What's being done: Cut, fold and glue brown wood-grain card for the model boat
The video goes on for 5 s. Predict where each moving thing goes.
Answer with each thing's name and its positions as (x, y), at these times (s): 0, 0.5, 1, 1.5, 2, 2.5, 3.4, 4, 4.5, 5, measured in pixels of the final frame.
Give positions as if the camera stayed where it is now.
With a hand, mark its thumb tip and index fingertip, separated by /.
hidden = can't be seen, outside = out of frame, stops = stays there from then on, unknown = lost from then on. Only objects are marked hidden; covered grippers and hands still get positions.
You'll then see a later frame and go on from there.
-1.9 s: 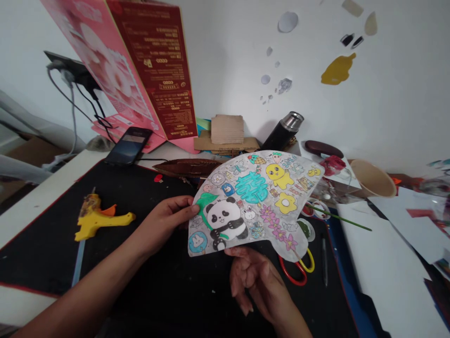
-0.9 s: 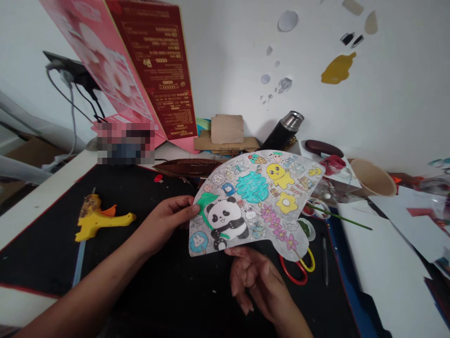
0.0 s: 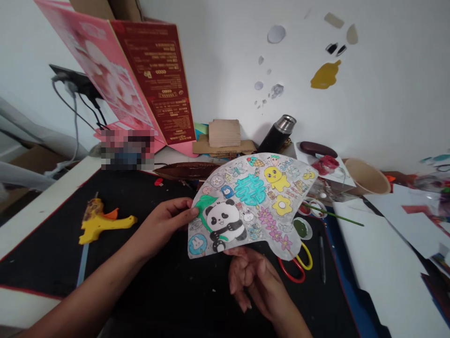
fan-shaped paper with panda drawing: (250, 205) (253, 207) (255, 208) (256, 208) (258, 210) (255, 210) (375, 280) (382, 260) stops
left hand: (203, 210)/(200, 215) (204, 214)/(201, 218) (207, 215)/(204, 218) (208, 214)/(204, 218) (212, 214)/(208, 217) (220, 213)/(212, 211) (367, 280)/(337, 269) (390, 291)/(364, 281) (311, 301)/(309, 283) (203, 239)/(203, 232)
right hand: (259, 256)/(225, 252) (261, 262)/(227, 258) (260, 263)/(227, 261) (259, 262)/(226, 260) (260, 265)/(227, 263) (259, 266)/(221, 257) (260, 270)/(229, 275) (271, 271)/(232, 281) (230, 276)/(222, 291) (236, 259)/(215, 252)

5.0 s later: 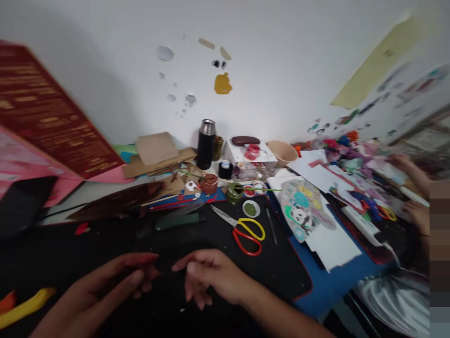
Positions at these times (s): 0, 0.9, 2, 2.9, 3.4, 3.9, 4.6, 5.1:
brown wood-grain card model boat: (120, 200) (120, 200) hidden (153, 187) (158, 199) (156, 203) (158, 195) (131, 184)
left hand: (147, 266)/(154, 258) (80, 227)/(81, 206) unknown
right hand: (189, 267)/(173, 271) (175, 227)/(181, 254) (168, 238)/(169, 262) (164, 214)/(167, 211) (167, 224)/(167, 224) (170, 224)/(168, 227) (170, 224)/(169, 229) (186, 209)/(180, 205)

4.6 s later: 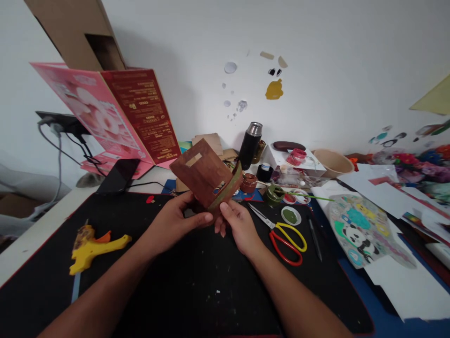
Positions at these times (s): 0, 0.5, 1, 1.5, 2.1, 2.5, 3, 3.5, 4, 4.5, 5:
brown wood-grain card model boat: (210, 179) (193, 167) (205, 191) (216, 190) stops
left hand: (213, 213)/(212, 204) (186, 192)/(183, 189) (182, 191)/(187, 191) (190, 195)/(190, 183) (215, 202)/(204, 182) (212, 200)/(203, 185) (212, 201)/(205, 186) stops
right hand: (220, 204)/(214, 211) (233, 194)/(225, 193) (226, 204)/(224, 194) (222, 205)/(229, 222) (217, 205)/(227, 225) (216, 207)/(227, 227) (215, 209)/(226, 228) stops

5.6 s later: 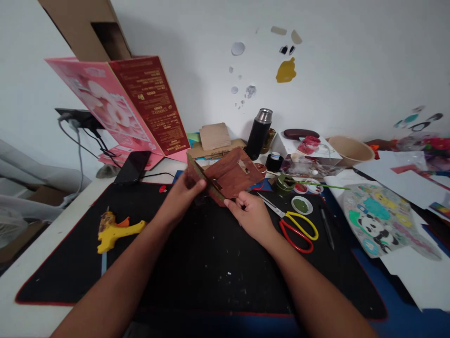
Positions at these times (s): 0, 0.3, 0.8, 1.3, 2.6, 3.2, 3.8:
brown wood-grain card model boat: (224, 177) (223, 180) (219, 184) (215, 184) (215, 196) (214, 202) (214, 204)
left hand: (207, 179)/(201, 164) (198, 177)/(194, 159) (199, 190)/(203, 179) (197, 197)/(202, 187) (204, 198)/(205, 187) (207, 189)/(211, 178) (206, 191)/(210, 185)
right hand: (228, 201)/(242, 211) (227, 202)/(242, 212) (228, 204)/(235, 211) (228, 203)/(229, 207) (232, 192)/(234, 203) (234, 190)/(232, 188) (230, 195)/(228, 184)

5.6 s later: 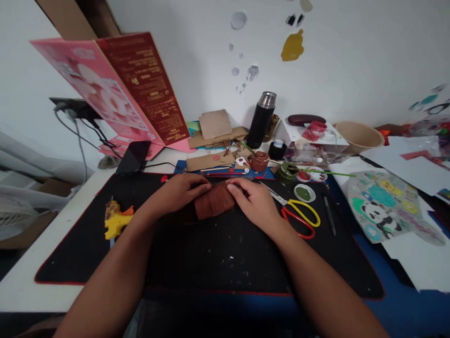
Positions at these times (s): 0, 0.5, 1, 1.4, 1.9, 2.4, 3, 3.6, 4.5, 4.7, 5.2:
brown wood-grain card model boat: (213, 202) (211, 202) (210, 194) (209, 187) (208, 181) (211, 176) (211, 177) (213, 178) (212, 180) (212, 183) (211, 187)
left hand: (211, 185)/(212, 190) (210, 184)/(210, 188) (182, 179)/(178, 173) (211, 209)/(209, 205) (210, 198)/(205, 197) (212, 191)/(209, 190) (217, 192)/(212, 187) (216, 190)/(213, 189) (213, 190)/(211, 188) (214, 191)/(210, 188) (188, 185)/(187, 182)
right hand: (229, 186)/(224, 185) (227, 198)/(231, 206) (226, 197)/(232, 205) (224, 194)/(227, 200) (223, 190)/(221, 193) (223, 187)/(222, 194) (225, 187)/(223, 191) (224, 187)/(225, 195) (226, 185)/(223, 193) (224, 185)/(223, 193) (227, 186)/(229, 199)

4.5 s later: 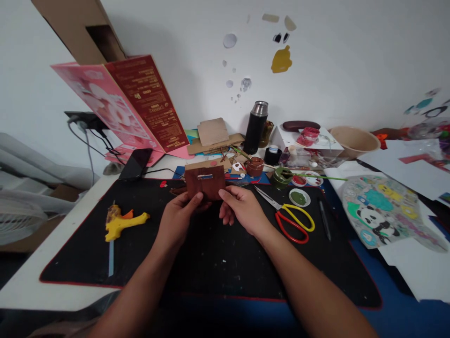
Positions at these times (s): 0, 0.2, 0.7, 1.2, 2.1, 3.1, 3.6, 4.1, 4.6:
brown wood-grain card model boat: (205, 185) (205, 187) (205, 191) (206, 192) (208, 194) (209, 199) (209, 196) (208, 200) (213, 185)
left hand: (205, 194)/(205, 192) (205, 195)/(205, 193) (182, 189)/(182, 187) (195, 185)/(195, 174) (200, 186)/(205, 175) (203, 189)/(210, 181) (192, 195)/(189, 172) (183, 207)/(186, 198) (184, 194)/(190, 188)
right hand: (217, 189)/(217, 197) (216, 190)/(217, 197) (219, 191)/(222, 203) (218, 191)/(224, 204) (231, 186)/(226, 184) (228, 196)/(214, 187) (230, 193)/(218, 181) (231, 194)/(222, 180) (228, 198)/(221, 191)

